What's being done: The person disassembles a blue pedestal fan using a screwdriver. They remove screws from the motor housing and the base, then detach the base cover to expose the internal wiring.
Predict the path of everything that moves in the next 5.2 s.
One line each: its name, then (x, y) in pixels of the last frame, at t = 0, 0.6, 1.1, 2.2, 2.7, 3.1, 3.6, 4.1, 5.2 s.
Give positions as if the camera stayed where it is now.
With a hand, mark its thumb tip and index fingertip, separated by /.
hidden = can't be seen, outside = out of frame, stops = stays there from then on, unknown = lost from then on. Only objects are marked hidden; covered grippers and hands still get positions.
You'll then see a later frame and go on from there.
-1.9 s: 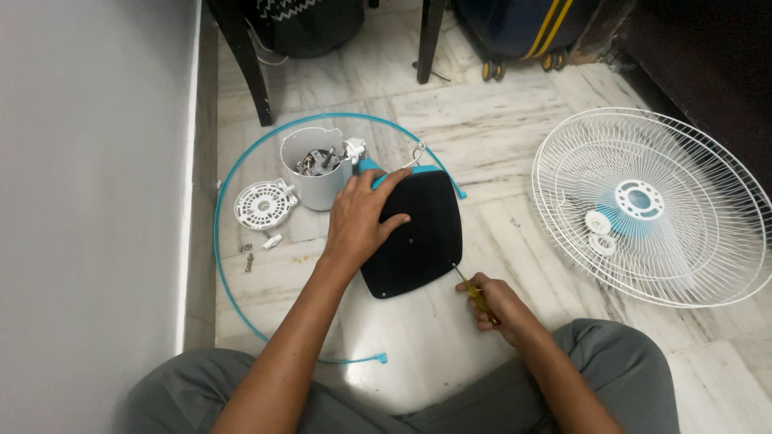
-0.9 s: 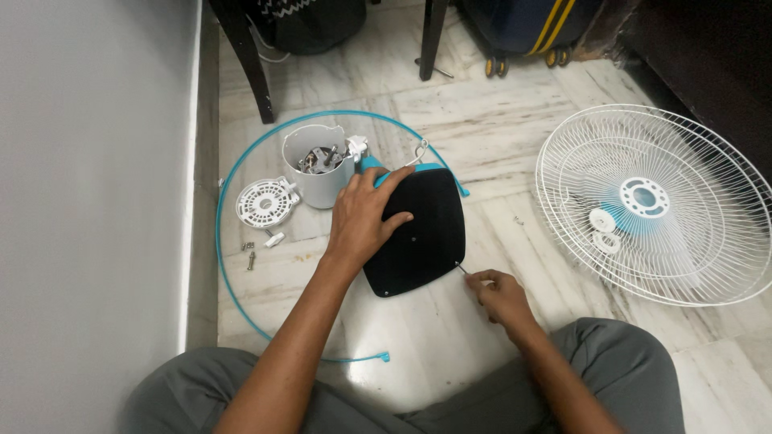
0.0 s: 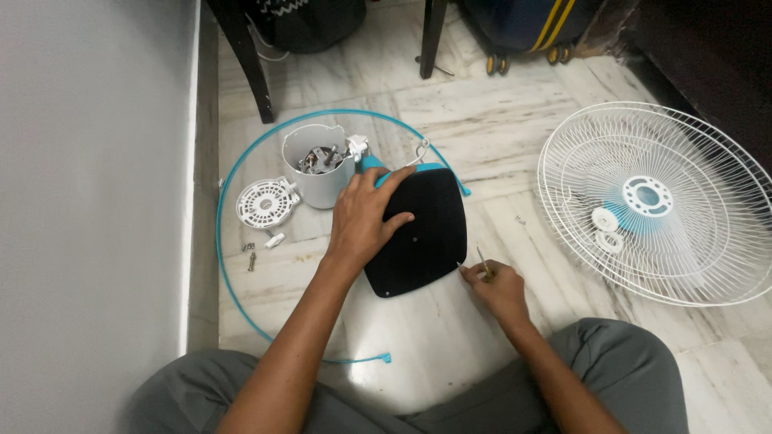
yellow-handled screwdriver: (487, 270) (478, 263) (477, 265) (536, 231) (533, 233) (520, 241) (420, 300) (429, 294) (429, 292)
black base cover: (416, 234) (413, 232) (412, 233) (412, 230) (412, 230) (418, 232) (426, 224) (425, 210) (427, 209)
small silver screw: (460, 265) (454, 265) (451, 264) (513, 221) (509, 221) (514, 223) stops
small silver screw: (387, 293) (387, 293) (387, 293) (387, 293) (387, 293) (387, 293) (387, 293) (387, 293) (408, 279)
left hand: (410, 219)/(411, 166) (409, 217)/(408, 165) (407, 219)/(408, 166) (408, 216)/(408, 165) (408, 217)/(409, 165) (415, 211)/(384, 158) (405, 257)/(377, 231) (405, 246)/(383, 227) (408, 246)/(383, 222)
right hand: (463, 271)/(470, 278) (460, 268)/(461, 265) (452, 269)/(459, 273) (518, 228)/(526, 229) (513, 229)/(522, 233) (502, 236)/(521, 235) (419, 313)/(420, 298) (430, 303)/(429, 293) (430, 300)/(425, 291)

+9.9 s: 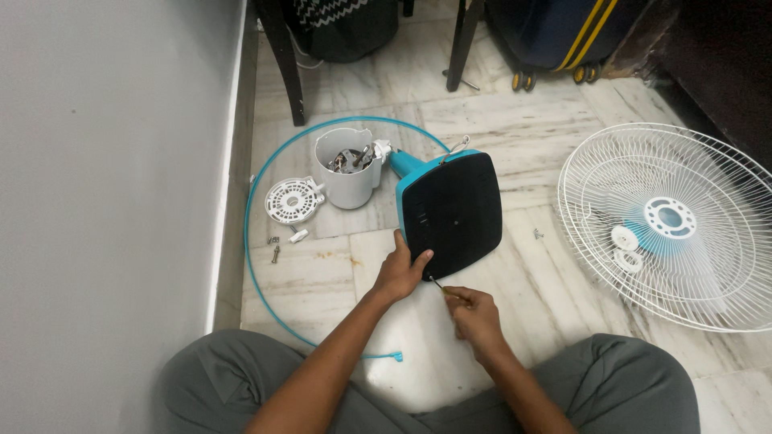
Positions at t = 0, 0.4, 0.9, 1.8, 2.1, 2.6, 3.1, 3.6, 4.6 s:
right hand: (450, 299)/(445, 286) (445, 301)/(447, 283) (456, 304)/(451, 287) (447, 306)/(448, 293) (442, 294)/(446, 297) (445, 308)/(449, 293) (445, 304)/(450, 295) (429, 283)/(439, 289) (434, 284)/(435, 276)

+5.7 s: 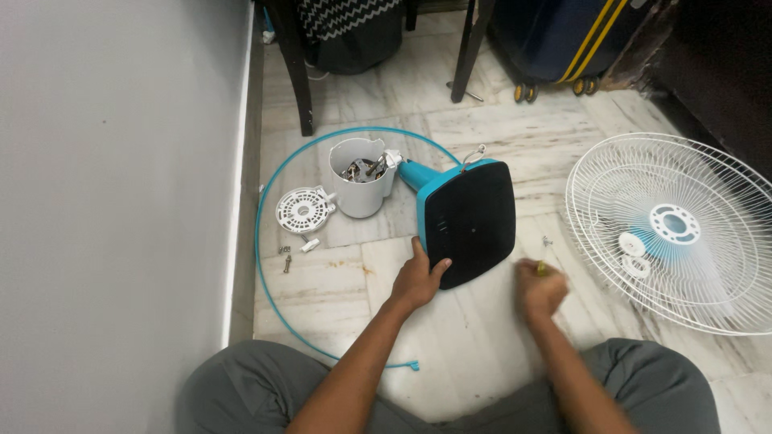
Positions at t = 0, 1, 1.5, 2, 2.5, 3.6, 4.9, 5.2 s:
yellow-handled screwdriver: (542, 269) (539, 256) (517, 247) (514, 203) (508, 195) (520, 221) (542, 267) (591, 288)
black base cover: (470, 225) (458, 230) (433, 243) (444, 231) (447, 222) (447, 231) (489, 257) (525, 251)
blue fan base and body: (429, 183) (420, 183) (409, 186) (422, 177) (424, 176) (426, 180) (450, 212) (450, 212)
left hand: (449, 260)/(419, 237) (432, 264)/(404, 235) (390, 250)/(362, 218) (436, 219)/(426, 183) (444, 227)/(435, 181) (446, 229)/(436, 180) (474, 239)/(473, 223) (498, 261)/(497, 248)
right hand: (523, 263)/(527, 267) (522, 250)/(526, 250) (508, 247)/(512, 242) (503, 203)/(497, 188) (503, 198)/(493, 187) (505, 225)/(496, 217) (534, 236)/(527, 254) (573, 228)/(556, 250)

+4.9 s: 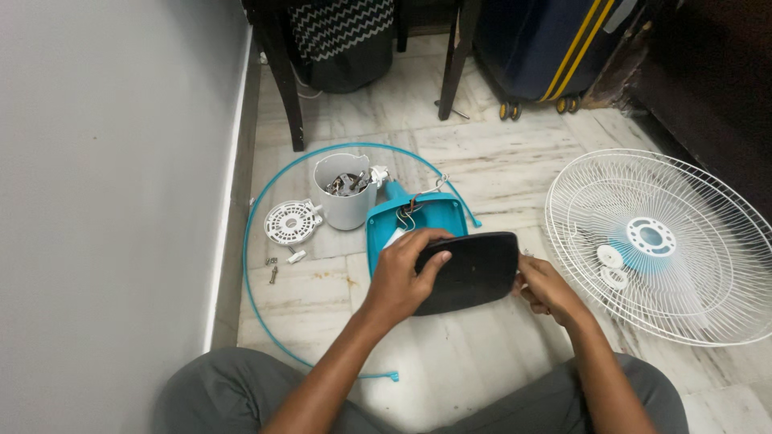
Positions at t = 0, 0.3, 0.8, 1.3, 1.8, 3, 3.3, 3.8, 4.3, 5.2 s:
yellow-handled screwdriver: (522, 282) (570, 304) (626, 262) (657, 288) (634, 298) (537, 256) (472, 269) (433, 280) stops
black base cover: (464, 274) (499, 267) (545, 282) (613, 206) (633, 231) (610, 234) stops
blue fan base and body: (416, 222) (416, 222) (416, 222) (416, 222) (416, 222) (416, 222) (422, 236) (431, 235) stops
left hand: (447, 256)/(446, 241) (471, 277)/(469, 265) (480, 297)/(483, 289) (457, 264)/(462, 249) (442, 259)/(456, 248) (364, 231)/(368, 214) (405, 245)/(383, 186) (421, 245)/(407, 196) stops
right hand: (513, 252)/(509, 270) (550, 244)/(536, 266) (603, 258)/(583, 255) (657, 258)/(666, 263) (633, 270)/(642, 272) (520, 261)/(524, 245) (464, 276)/(469, 255) (438, 285)/(429, 282) (439, 284)/(432, 283) (435, 283)/(421, 285)

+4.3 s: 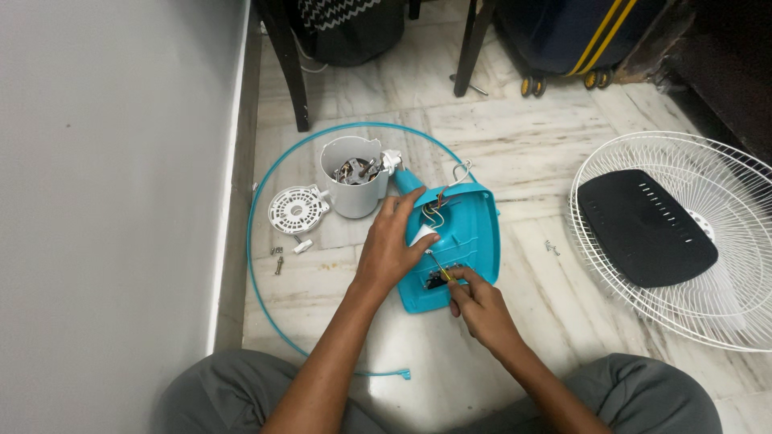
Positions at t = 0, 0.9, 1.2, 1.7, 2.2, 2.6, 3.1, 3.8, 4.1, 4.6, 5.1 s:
right hand: (453, 282)/(444, 279) (449, 280)/(433, 282) (453, 277)/(435, 279) (447, 278)/(436, 278) (453, 285)/(451, 270) (453, 267)/(441, 266) (451, 288)/(444, 261) (449, 275)/(450, 260) (453, 293)/(439, 265) (446, 278)/(444, 265) (445, 279)/(447, 263)

